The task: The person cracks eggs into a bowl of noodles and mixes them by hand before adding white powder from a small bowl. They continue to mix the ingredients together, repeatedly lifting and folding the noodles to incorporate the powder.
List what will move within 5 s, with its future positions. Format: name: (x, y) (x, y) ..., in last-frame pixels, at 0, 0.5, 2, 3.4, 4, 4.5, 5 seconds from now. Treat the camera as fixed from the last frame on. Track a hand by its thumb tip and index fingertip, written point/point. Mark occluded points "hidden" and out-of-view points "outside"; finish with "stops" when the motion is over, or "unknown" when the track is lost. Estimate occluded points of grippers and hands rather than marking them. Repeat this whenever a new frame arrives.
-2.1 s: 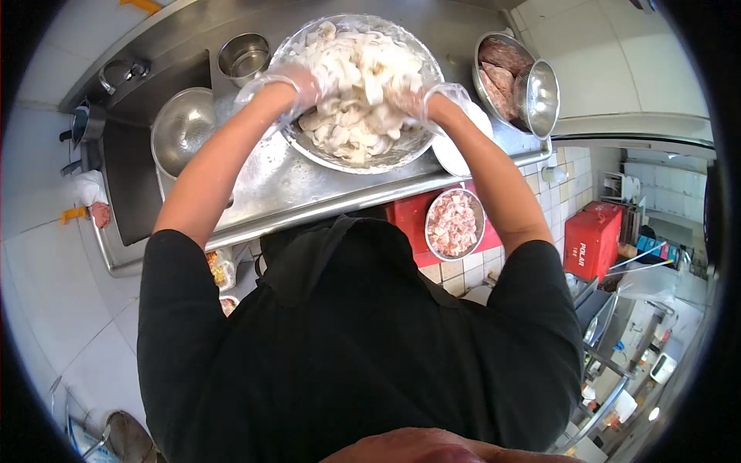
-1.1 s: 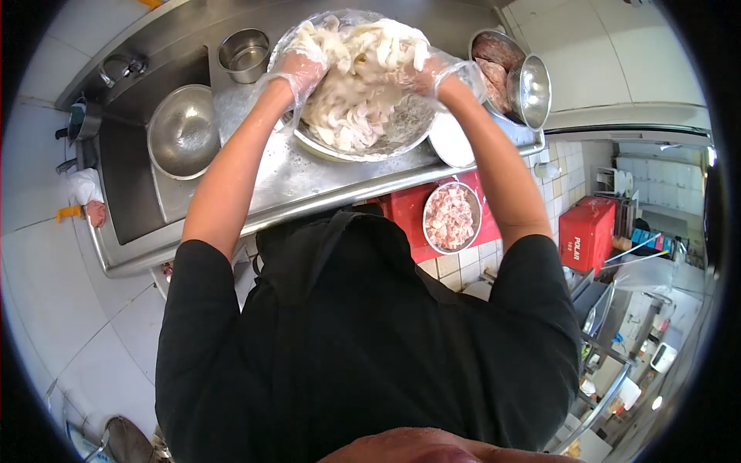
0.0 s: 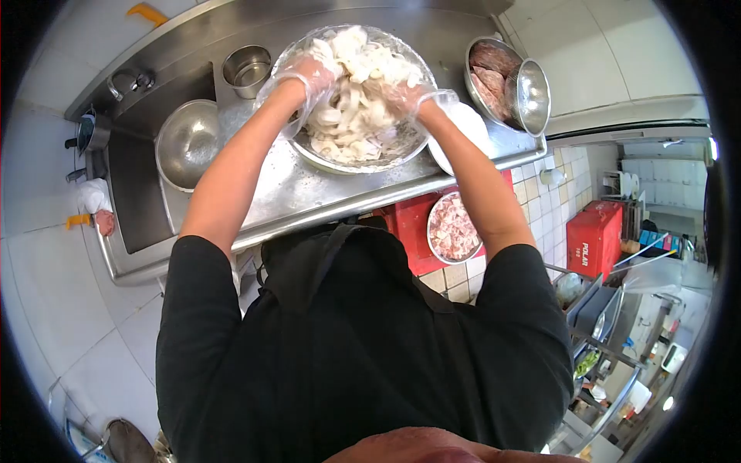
pile of wide white noodles: (357, 88) (349, 89) (358, 91) (353, 97) (357, 91) (344, 85) (335, 89)
large steel mixing bowl: (355, 100) (355, 100) (355, 100) (355, 100) (355, 100) (355, 100) (340, 99)
left hand: (336, 81)/(324, 77) (352, 130)/(348, 121) (356, 81)/(341, 65) (312, 141)/(303, 124) (339, 87)/(339, 75) (318, 116)/(311, 116) (376, 134)/(366, 128)
right hand: (377, 96)/(378, 87) (356, 119)/(355, 115) (371, 71)/(369, 68) (371, 131)/(365, 125) (319, 119)/(328, 108) (368, 102)/(364, 70) (377, 97)/(374, 93)

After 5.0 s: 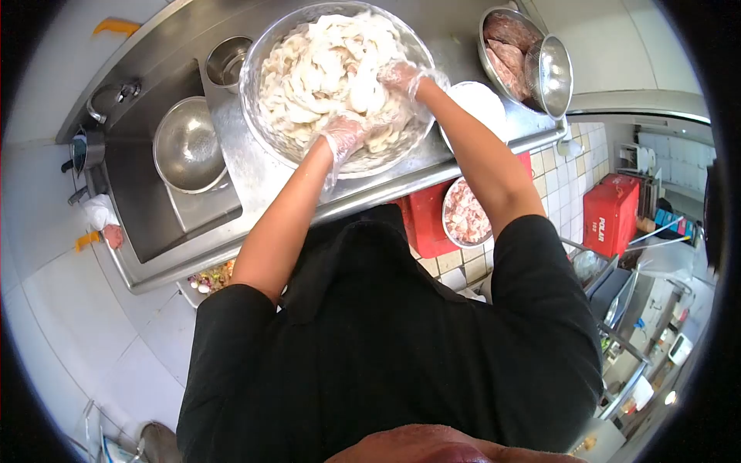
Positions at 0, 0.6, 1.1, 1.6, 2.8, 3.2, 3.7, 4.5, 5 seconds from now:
pile of wide white noodles: (331, 79) (354, 79) (340, 81) (352, 76) (348, 82) (357, 78) (348, 81) stops
left hand: (381, 130)/(370, 120) (318, 80)/(313, 76) (367, 142)/(348, 141) (361, 104)/(358, 88) (346, 113)/(353, 99) (340, 77)/(331, 70) (352, 128)/(338, 130) (323, 90)/(308, 83) (361, 136)/(345, 134)
right hand: (381, 84)/(377, 78) (372, 67)/(369, 46) (401, 95)/(405, 81) (381, 87)/(370, 85) (370, 115)/(368, 108) (381, 65)/(376, 40) (378, 140)/(379, 129) (388, 73)/(373, 50) (394, 72)/(390, 61)

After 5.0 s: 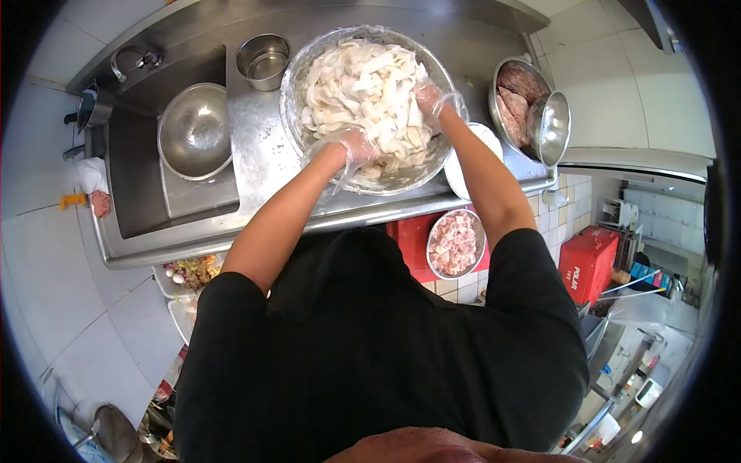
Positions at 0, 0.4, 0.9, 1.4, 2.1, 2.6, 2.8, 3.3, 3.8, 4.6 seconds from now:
pile of wide white noodles: (366, 102) (385, 100) (385, 102) (381, 101) (384, 111) (384, 103) (387, 100) (380, 109) (381, 107) (377, 113)
left hand: (376, 155)/(360, 151) (379, 118)/(381, 110) (349, 102)/(336, 97) (382, 133)/(376, 126) (351, 131)/(335, 119) (387, 126)/(383, 115) (373, 114)/(372, 104) (354, 152)/(344, 149) (363, 118)/(364, 109) (357, 141)/(357, 141)
right hand: (411, 102)/(409, 92) (406, 104)/(388, 102) (426, 125)/(428, 118) (393, 151)/(388, 137) (413, 158)/(415, 152) (392, 126)/(388, 118) (408, 114)/(408, 110) (387, 168)/(393, 164) (403, 117)/(403, 110) (367, 144)/(357, 144)

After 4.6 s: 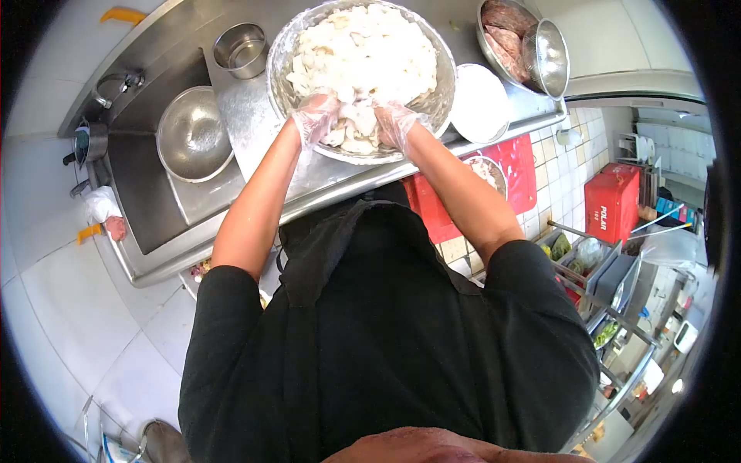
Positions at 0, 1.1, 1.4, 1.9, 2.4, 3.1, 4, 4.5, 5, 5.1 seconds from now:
pile of wide white noodles: (361, 67) (352, 73) (367, 74) (378, 58) (365, 72) (370, 62) (369, 66) (368, 75) (365, 68) (365, 69)
left hand: (347, 99)/(348, 100) (379, 134)/(365, 132) (378, 105)/(371, 98) (360, 41)/(352, 33) (351, 96)/(337, 99) (350, 60)/(350, 56) (354, 81)/(358, 80) (334, 101)/(324, 92) (355, 93)/(360, 95) (348, 89)/(350, 89)
right hand: (358, 100)/(348, 103) (391, 45)/(384, 34) (403, 61)/(389, 65) (389, 45)/(388, 29) (399, 120)/(400, 116) (393, 64)/(396, 54) (394, 63)/(380, 65) (407, 92)/(404, 82) (372, 91)/(370, 86) (375, 83)/(369, 76)

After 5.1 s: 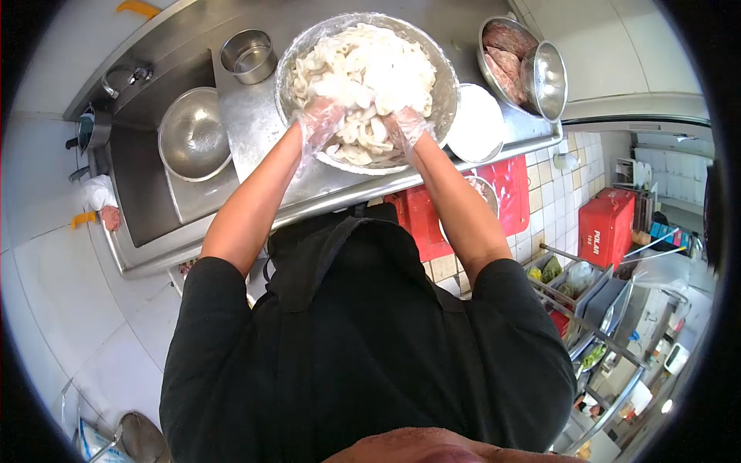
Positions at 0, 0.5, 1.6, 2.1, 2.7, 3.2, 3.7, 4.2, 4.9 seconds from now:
pile of wide white noodles: (364, 83) (362, 92) (366, 84) (363, 105) (362, 103) (356, 88) (373, 87) (358, 91) (360, 84)
left hand: (345, 101)/(348, 102) (320, 138)/(318, 135) (351, 50)/(339, 46) (355, 55)/(351, 60) (341, 79)/(356, 84) (383, 145)/(378, 134) (383, 108)/(367, 100) (340, 113)/(326, 92) (360, 107)/(361, 94)
right hand: (372, 97)/(367, 90) (401, 149)/(400, 146) (391, 68)/(383, 50) (361, 63)/(350, 12) (400, 58)/(392, 40) (395, 70)/(393, 61) (402, 94)/(393, 93) (410, 108)/(398, 85) (371, 99)/(360, 98)

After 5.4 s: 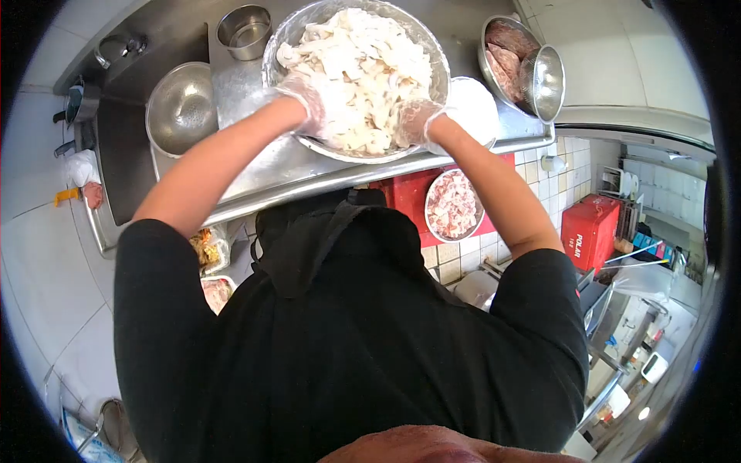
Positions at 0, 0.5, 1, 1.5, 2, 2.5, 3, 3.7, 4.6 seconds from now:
pile of wide white noodles: (357, 79) (357, 73) (350, 57) (352, 71) (361, 70) (357, 76) (358, 68) stops
left hand: (329, 111)/(329, 94) (348, 89)/(344, 98) (339, 56)/(341, 52) (383, 126)/(377, 131) (358, 91)/(350, 94) (328, 100)/(323, 77) (340, 79)/(345, 85) (325, 93)/(318, 69) (345, 56)/(343, 36)
right hand: (400, 126)/(403, 123) (369, 127)/(369, 119) (379, 56)/(373, 35) (395, 70)/(394, 61) (384, 97)/(381, 94) (401, 127)/(408, 117) (373, 113)/(366, 103) (399, 122)/(404, 115) (364, 87)/(364, 55)

